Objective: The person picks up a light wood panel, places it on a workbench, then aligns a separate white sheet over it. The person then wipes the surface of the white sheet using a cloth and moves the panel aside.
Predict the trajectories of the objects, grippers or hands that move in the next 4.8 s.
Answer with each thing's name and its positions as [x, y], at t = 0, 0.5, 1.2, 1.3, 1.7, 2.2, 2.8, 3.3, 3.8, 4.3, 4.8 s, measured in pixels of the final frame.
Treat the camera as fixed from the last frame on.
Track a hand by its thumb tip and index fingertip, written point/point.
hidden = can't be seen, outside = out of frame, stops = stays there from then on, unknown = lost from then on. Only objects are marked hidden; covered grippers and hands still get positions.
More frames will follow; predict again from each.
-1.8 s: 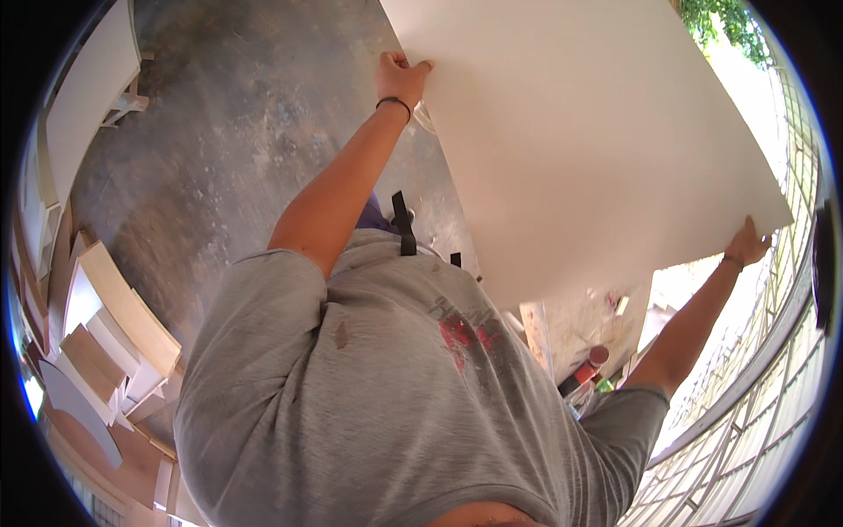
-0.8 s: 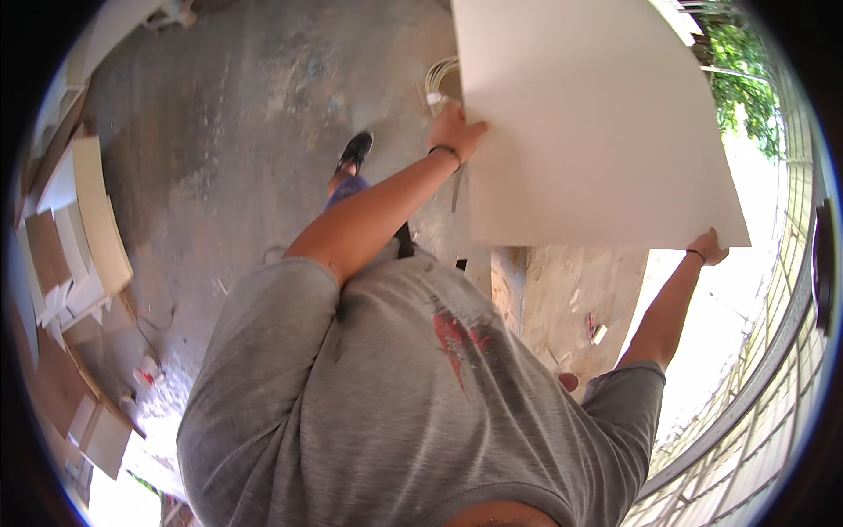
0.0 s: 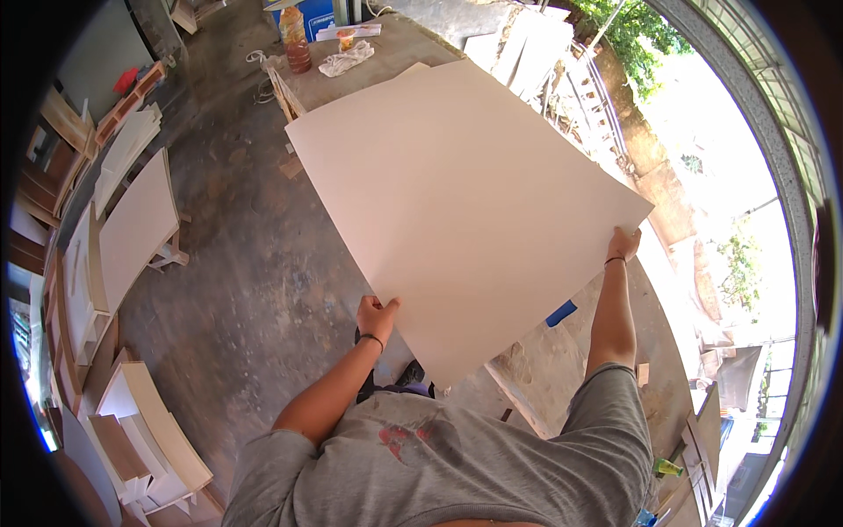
large white sheet panel: [454, 211] [452, 209] [456, 207] [450, 209] [452, 204] [453, 199] [450, 170] [441, 159] [429, 157] [447, 183] [445, 180]
left hand: [397, 299]/[381, 304] [394, 300]/[378, 305] [388, 299]/[373, 302] [386, 301]/[372, 304] [397, 303]/[388, 308] [383, 200]/[375, 206] [368, 112]/[353, 106] [366, 116]/[352, 110] [366, 116]/[350, 109] [368, 115]/[353, 107] [360, 110]/[354, 107]
right hand: [617, 227]/[627, 225] [604, 236]/[612, 232] [589, 239]/[595, 247] [590, 241]/[608, 246] [531, 231]/[552, 227] [523, 247]/[544, 247] [514, 206]/[541, 211] [455, 81]/[477, 77] [452, 73]/[465, 70] [503, 103]/[527, 106] [353, 155]/[358, 139]

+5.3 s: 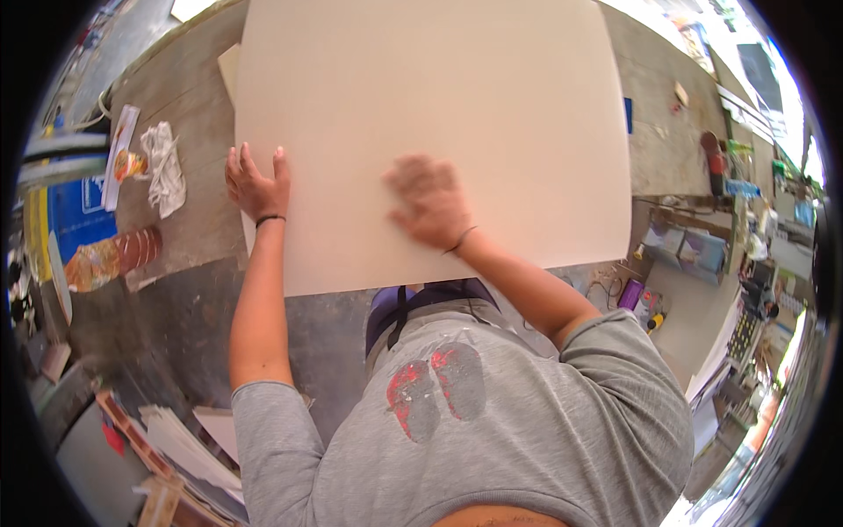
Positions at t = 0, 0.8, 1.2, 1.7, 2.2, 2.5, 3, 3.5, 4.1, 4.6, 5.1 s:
large white sheet panel: [432, 125] [438, 122] [440, 121] [437, 118] [415, 105] [426, 108] [430, 107] [424, 114] [411, 116] [436, 101] [431, 104]
right hand: [396, 212]/[393, 172] [579, 204]/[608, 209] [585, 199]/[612, 206] [566, 96]/[610, 107] [565, 2]/[600, 15] outside [282, 86]/[288, 42] [427, 64]/[458, 40] [603, 184]/[626, 188] [613, 229]/[602, 225] [606, 227]/[597, 221]

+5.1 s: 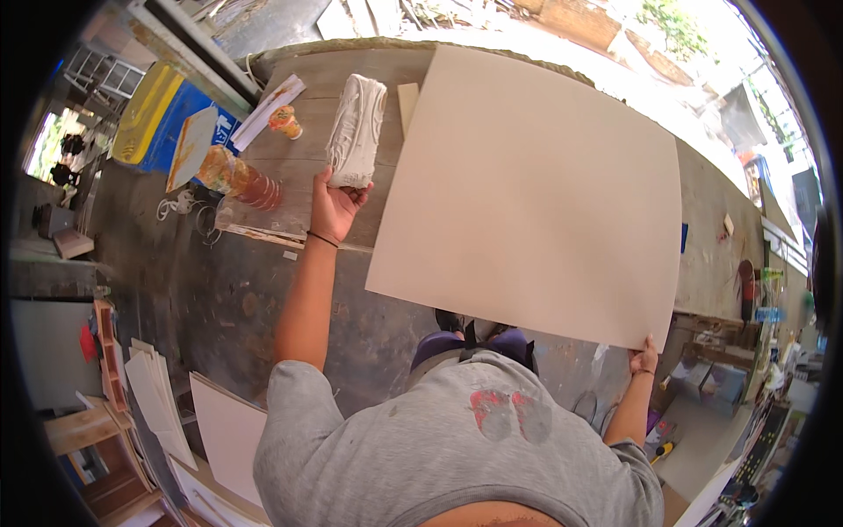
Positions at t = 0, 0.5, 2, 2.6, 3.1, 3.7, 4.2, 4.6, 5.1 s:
large white sheet panel: [537, 198] [594, 244] [577, 241] [567, 256] [561, 239] [558, 257] [539, 245] [524, 233] [521, 226]
white cloth pad: [356, 130] [617, 322] [661, 368] [648, 328] [599, 282] [654, 318] [608, 297] [586, 288] [509, 270]
left hand: [327, 166]/[356, 165] [565, 308]/[572, 326] [565, 314]/[576, 310] [479, 279]/[487, 275] [483, 283]/[487, 275] [500, 302]/[508, 288] [511, 310]/[519, 296] [385, 295]/[418, 263] [400, 299]/[438, 263]
right hand: [650, 332]/[642, 328] [605, 358]/[629, 323] [656, 373]/[652, 355] [644, 338]/[636, 336] [592, 287]/[579, 284] [656, 326]/[641, 322] [618, 309]/[601, 302] [596, 297]/[580, 293] [523, 271]/[503, 272]

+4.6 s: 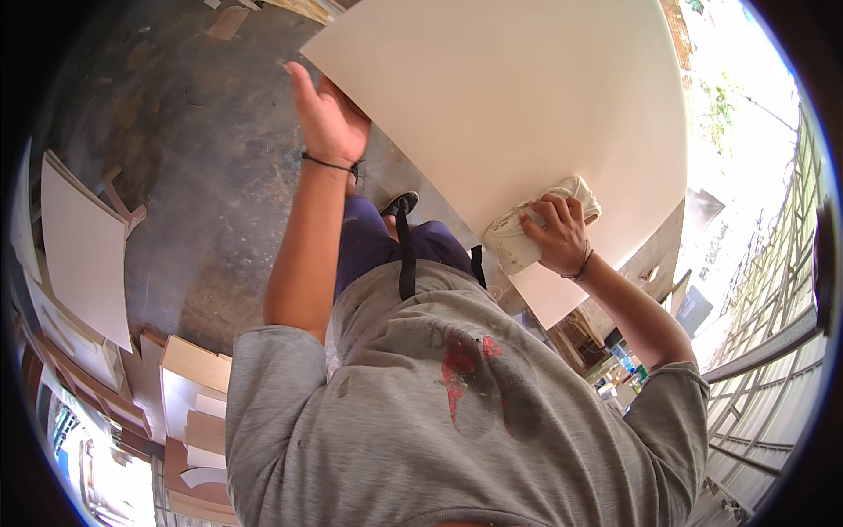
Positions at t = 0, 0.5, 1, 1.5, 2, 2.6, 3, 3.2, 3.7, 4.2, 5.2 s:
large white sheet panel: [527, 112] [533, 102] [548, 107] [556, 115] [575, 116] [536, 114] [522, 113] [519, 111] [512, 104] [509, 104] [516, 112]
white cloth pad: [541, 223] [489, 139] [428, 63] [479, 90] outside [523, 270] [624, 211] [601, 228] [626, 218] [668, 169] [539, 274]
left hand: [286, 69]/[361, 49] [304, 84]/[387, 64] [304, 85]/[388, 62] [285, 59]/[337, 37] [326, 51]/[329, 39] outside outside outside outside outside outside
right hand: [536, 235]/[525, 219] [490, 150]/[468, 132] [422, 71]/[396, 51] [458, 118]/[431, 88] outside [512, 272]/[527, 253] [617, 206]/[633, 201] [588, 230]/[607, 215] [616, 215]/[636, 205] [660, 166]/[669, 162] [524, 283]/[541, 256]

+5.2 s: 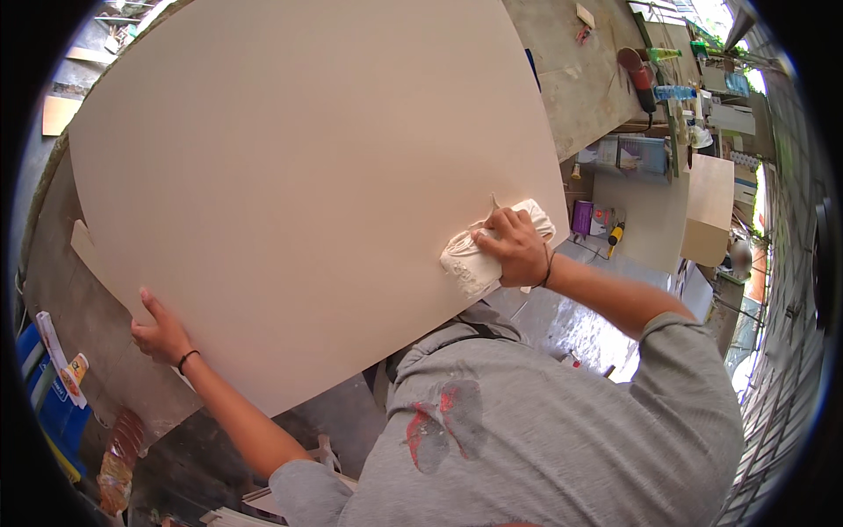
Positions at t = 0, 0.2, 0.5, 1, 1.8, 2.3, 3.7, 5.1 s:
large white sheet panel: [316, 178] [303, 186] [295, 180] [301, 162] [297, 189] [284, 215] [287, 195] [239, 187]
white cloth pad: [495, 244] [476, 188] [428, 59] outside [444, 258] [403, 217] [406, 147] outside
left hand: [145, 289]/[135, 323] [149, 296]/[138, 327] [155, 297]/[137, 328] [161, 304]/[142, 335] [160, 278]/[139, 310] [165, 282]/[142, 314] [164, 282]/[142, 311] [180, 293]/[150, 319]
right hand: [497, 264]/[475, 237] [481, 204]/[455, 174] [424, 65]/[404, 35] outside [445, 268]/[426, 246] [409, 222]/[378, 197] [405, 153]/[378, 131] [221, 12]/outside

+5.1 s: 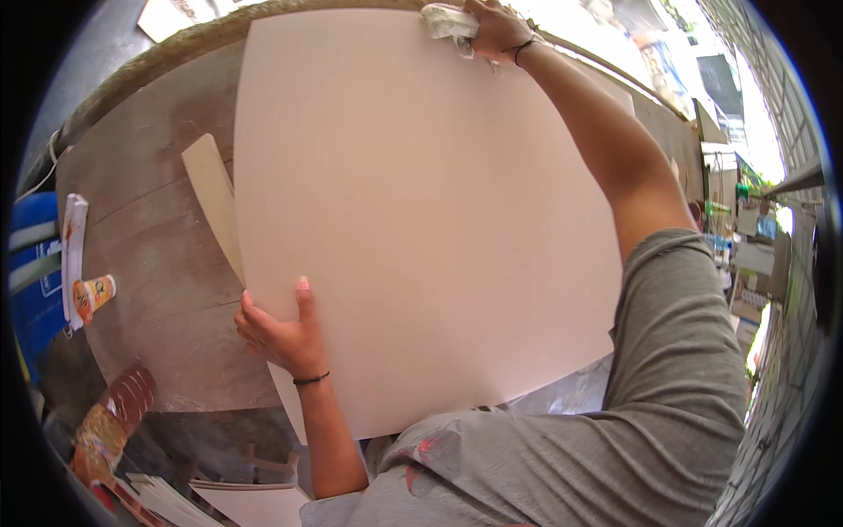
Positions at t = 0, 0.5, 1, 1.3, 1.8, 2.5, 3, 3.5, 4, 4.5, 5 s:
large white sheet panel: [424, 217] [437, 249] [426, 287] [399, 277] [390, 244] [417, 292] [419, 315] [421, 297] [417, 313] [407, 329] [410, 341]
white cloth pad: [472, 26] [505, 266] [464, 369] [454, 318] [407, 69] [503, 305] [474, 384] [441, 380] [346, 237] [344, 339] [335, 380]
left hand: [303, 283]/[245, 291] [301, 264]/[249, 268] [307, 270]/[261, 262] [307, 283]/[262, 276] [305, 294]/[268, 289] [289, 274]/[259, 268] [302, 399]/[303, 391] [312, 404]/[326, 400] [296, 399]/[318, 396] [283, 397]/[322, 390] [272, 397]/[320, 393]
right hand: [465, 45]/[468, 17] [500, 268]/[487, 239] [467, 380]/[448, 357] [455, 327]/[431, 297] [403, 84]/[402, 46] [508, 320]/[474, 294] [479, 399]/[446, 389] [447, 396]/[409, 383] [359, 280]/[343, 239] [352, 348]/[317, 326] [334, 383]/[305, 368]

